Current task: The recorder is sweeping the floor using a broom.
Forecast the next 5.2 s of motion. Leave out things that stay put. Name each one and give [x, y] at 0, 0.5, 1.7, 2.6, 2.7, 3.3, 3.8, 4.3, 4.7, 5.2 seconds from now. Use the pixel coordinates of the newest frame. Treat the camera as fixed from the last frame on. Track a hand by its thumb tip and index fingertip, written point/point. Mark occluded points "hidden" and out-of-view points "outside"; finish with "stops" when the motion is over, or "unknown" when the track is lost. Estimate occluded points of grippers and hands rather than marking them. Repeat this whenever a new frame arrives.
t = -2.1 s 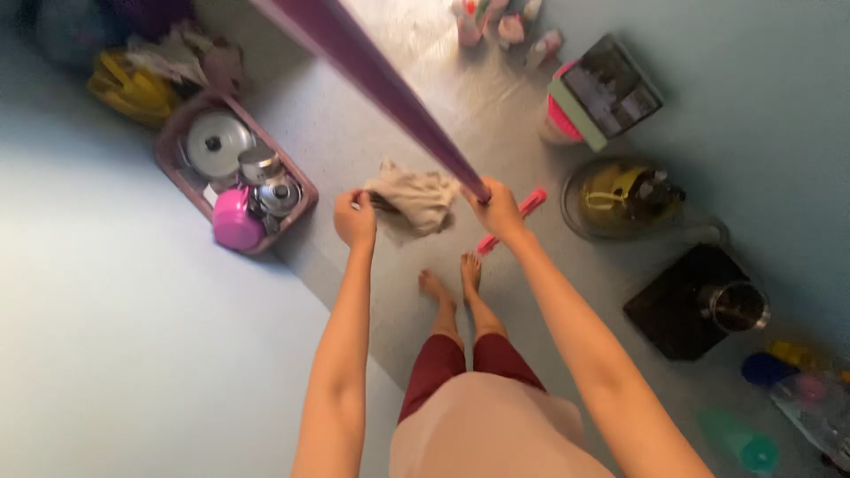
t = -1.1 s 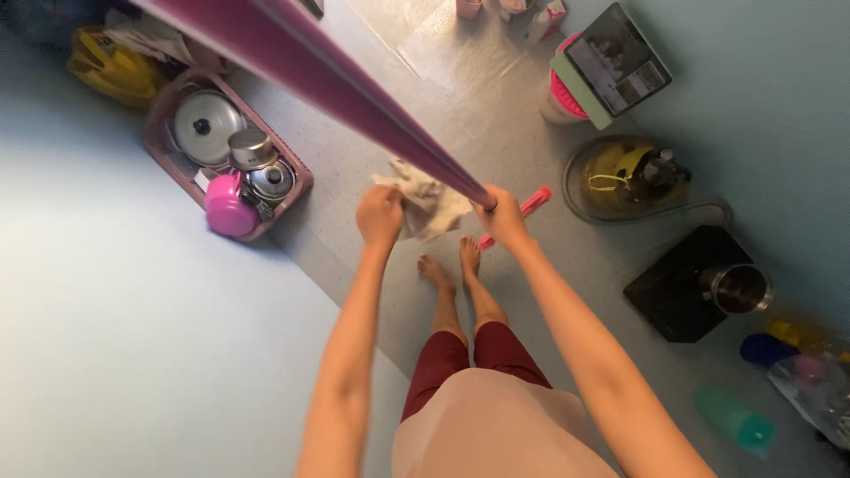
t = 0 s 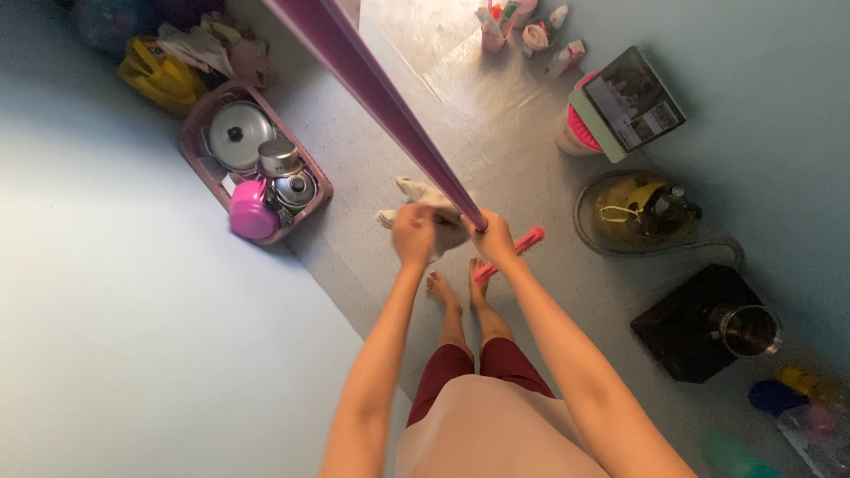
pink long-handled broom: [442, 173] [446, 166] [444, 165] [353, 292] [353, 297] [392, 347] [411, 350] [405, 402] [456, 385] [489, 284]
beige cloth rag: [428, 212] [431, 196] [418, 197] [422, 281] [420, 297] [440, 352] [440, 384] [438, 395] stops
left hand: [430, 208]/[430, 212] [432, 212]/[431, 210] [395, 207]/[393, 210] [382, 334]/[383, 333] [385, 354]/[385, 352] [419, 430]/[418, 428] [427, 452]/[430, 449] [422, 417]/[408, 412] [447, 365]/[450, 374] [470, 275]/[474, 290]
right hand: [462, 217]/[465, 220] [455, 212]/[461, 221] [459, 214]/[466, 219] [399, 299]/[396, 293] [402, 313]/[398, 306] [405, 386]/[416, 378] [408, 404]/[421, 394] [382, 471]/[403, 465] [425, 431]/[452, 427] [444, 312]/[482, 313]

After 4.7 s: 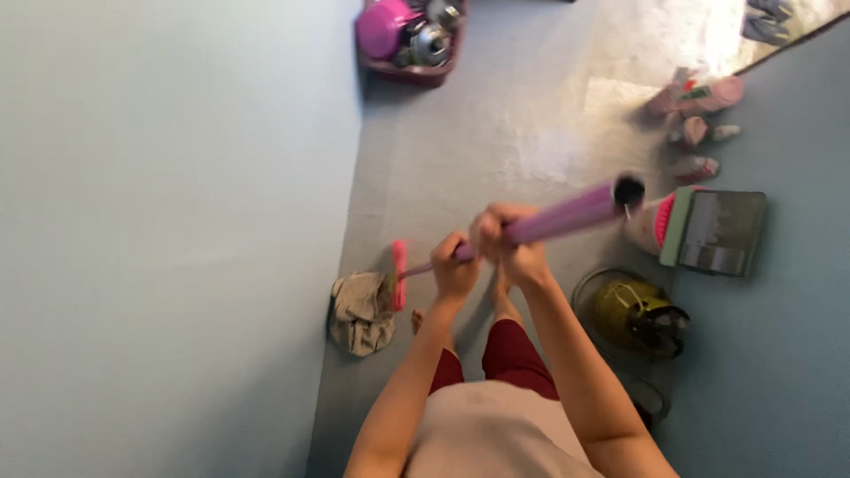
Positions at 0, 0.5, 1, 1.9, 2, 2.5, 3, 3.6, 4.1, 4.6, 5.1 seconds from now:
pink long-handled broom: [498, 242] [561, 218] [622, 151] [482, 148] [484, 141] [552, 103] [563, 97] [506, 119] [612, 44] outside outside
left hand: [479, 238]/[470, 248] [519, 219]/[510, 233] [605, 145]/[589, 159] [464, 155]/[452, 175] [465, 144]/[452, 162] [545, 116]/[532, 132] [549, 124]/[537, 129] [491, 144]/[477, 158] [608, 66]/[591, 73] outside/[617, 7] outside/[613, 7]
right hand: [486, 223]/[498, 247] [580, 161]/[598, 194] [653, 124]/[684, 140] [535, 93]/[534, 126] [533, 90]/[526, 123] [701, 62]/[689, 115] [639, 12]/[631, 51] [566, 40]/[559, 77] outside/[629, 20] outside [582, 9]/[589, 9]

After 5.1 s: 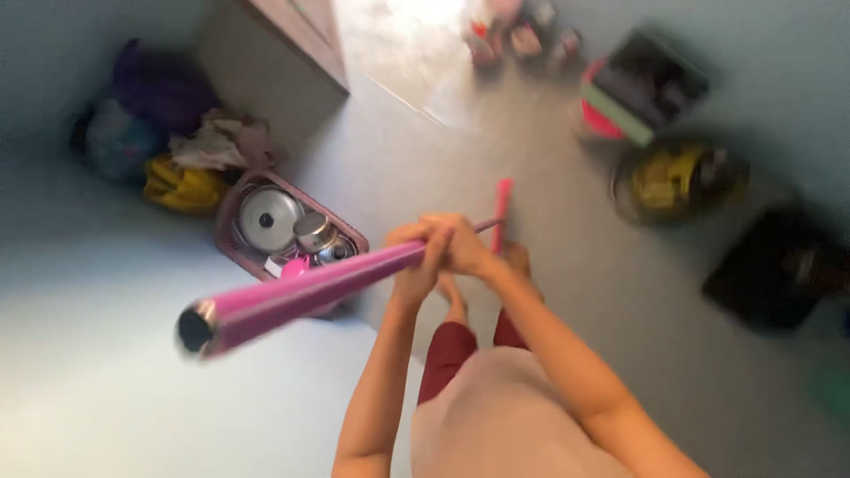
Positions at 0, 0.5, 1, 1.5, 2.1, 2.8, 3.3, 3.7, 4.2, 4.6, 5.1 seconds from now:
pink long-handled broom: [392, 259] [556, 255] [440, 189] [527, 188] [443, 179] [356, 158] [394, 140] [330, 133] [416, 164] [353, 143] [301, 125]
left hand: [438, 231]/[436, 249] [562, 234]/[542, 251] [435, 156]/[429, 180] [510, 169]/[512, 182] [414, 167]/[419, 182] [301, 143]/[303, 166] [355, 131]/[357, 140] [282, 113]/[289, 132] [395, 136]/[377, 158] [365, 115]/[340, 125] [307, 89]/[276, 102]
right hand: [417, 252]/[418, 241] [545, 255]/[554, 260] [441, 190]/[448, 194] [520, 190]/[525, 190] [438, 186]/[447, 180] [361, 157]/[377, 163] [406, 139]/[412, 140] [330, 133]/[345, 140] [422, 175]/[432, 175] [364, 126]/[375, 135] [329, 131]/[337, 133]

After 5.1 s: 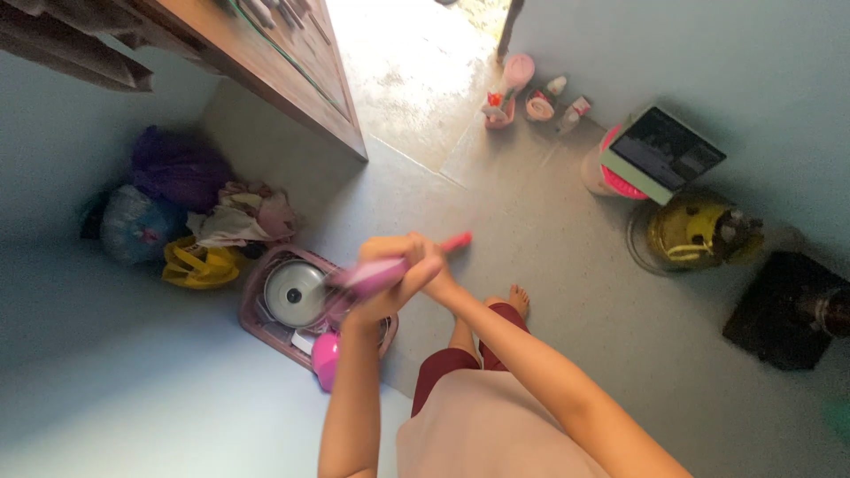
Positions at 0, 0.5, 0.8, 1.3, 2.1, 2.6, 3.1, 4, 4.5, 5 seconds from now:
pink long-handled broom: [396, 268] [408, 178] [426, 100] [433, 3] [402, 28] [393, 26] outside [436, 28] [392, 44] [399, 112]
left hand: [438, 270]/[404, 282] [441, 152]/[422, 164] [456, 52]/[436, 60] outside outside outside outside [455, 4]/[436, 18] outside/[385, 7] [418, 102]/[381, 88]
right hand: [403, 250]/[408, 248] [404, 152]/[415, 156] [414, 79]/[425, 86] [414, 21]/[427, 32] [381, 88]/[404, 89] [378, 75]/[400, 83] outside [420, 37]/[432, 47] [379, 70]/[399, 74] [395, 121]/[383, 139]

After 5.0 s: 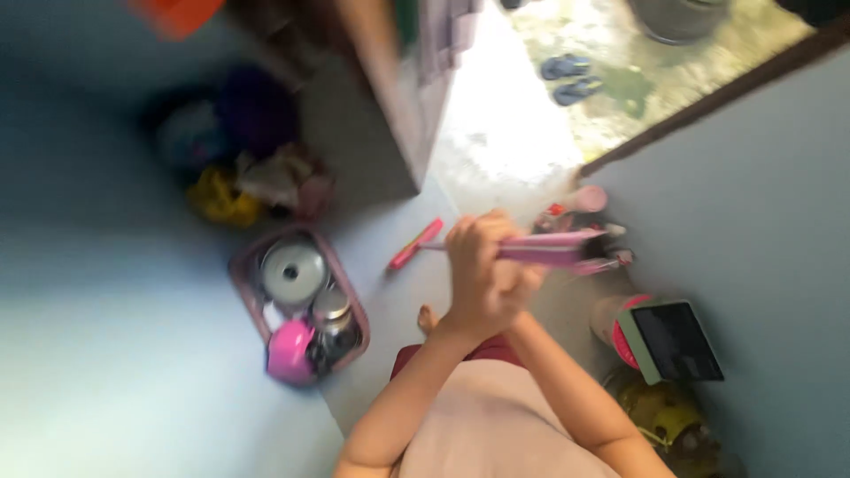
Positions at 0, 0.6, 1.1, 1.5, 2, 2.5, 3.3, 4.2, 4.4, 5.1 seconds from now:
pink long-handled broom: [505, 248] [408, 302] [511, 290] [466, 288] [602, 273] [518, 292] [543, 177] [517, 211] [446, 247] [342, 197]
brown wooden door with curtain: [405, 86] [405, 86] [405, 86] [405, 86] [405, 86] [405, 86] [405, 86] [405, 86] [405, 86] [408, 14]
left hand: [531, 265]/[509, 237] [422, 281]/[410, 294] [519, 259]/[508, 279] [456, 266]/[441, 276] [581, 251]/[569, 267] [504, 288]/[492, 292] [534, 176]/[535, 180] [521, 216]/[510, 213] [442, 245]/[446, 246] [354, 172]/[359, 196]
right hand: [492, 241]/[473, 248] [401, 297]/[423, 309] [519, 309]/[514, 313] [493, 280]/[493, 293] [728, 288]/[734, 315] [511, 278]/[525, 289] [508, 184]/[529, 198] [525, 186]/[543, 209] [423, 250]/[438, 256] [339, 81]/[371, 48]

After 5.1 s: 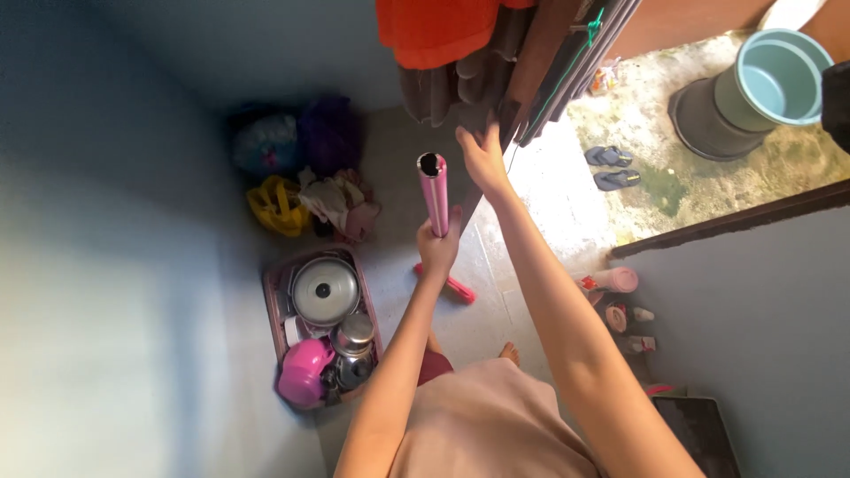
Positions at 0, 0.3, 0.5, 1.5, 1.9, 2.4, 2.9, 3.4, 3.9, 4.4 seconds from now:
pink long-handled broom: [440, 226] [433, 219] [424, 223] [593, 211] [580, 193] [503, 144] [480, 69] [454, 15] outside outside
brown wooden door with curtain: [525, 86] [536, 98] [545, 98] [559, 114] [522, 100] [447, 73] [381, 2] outside outside outside
left hand: [459, 207]/[455, 228] [452, 204]/[447, 227] [443, 209]/[441, 228] [599, 175]/[552, 124] [576, 159]/[512, 117] [480, 96]/[415, 67] [384, 20]/[310, 12] outside outside outside
right hand: [463, 127]/[491, 107] [476, 131]/[506, 107] [460, 169]/[472, 149] [556, 209]/[557, 203] [544, 192]/[543, 187] [491, 133]/[489, 135] [464, 62]/[461, 70] [433, 8]/[437, 37] outside outside

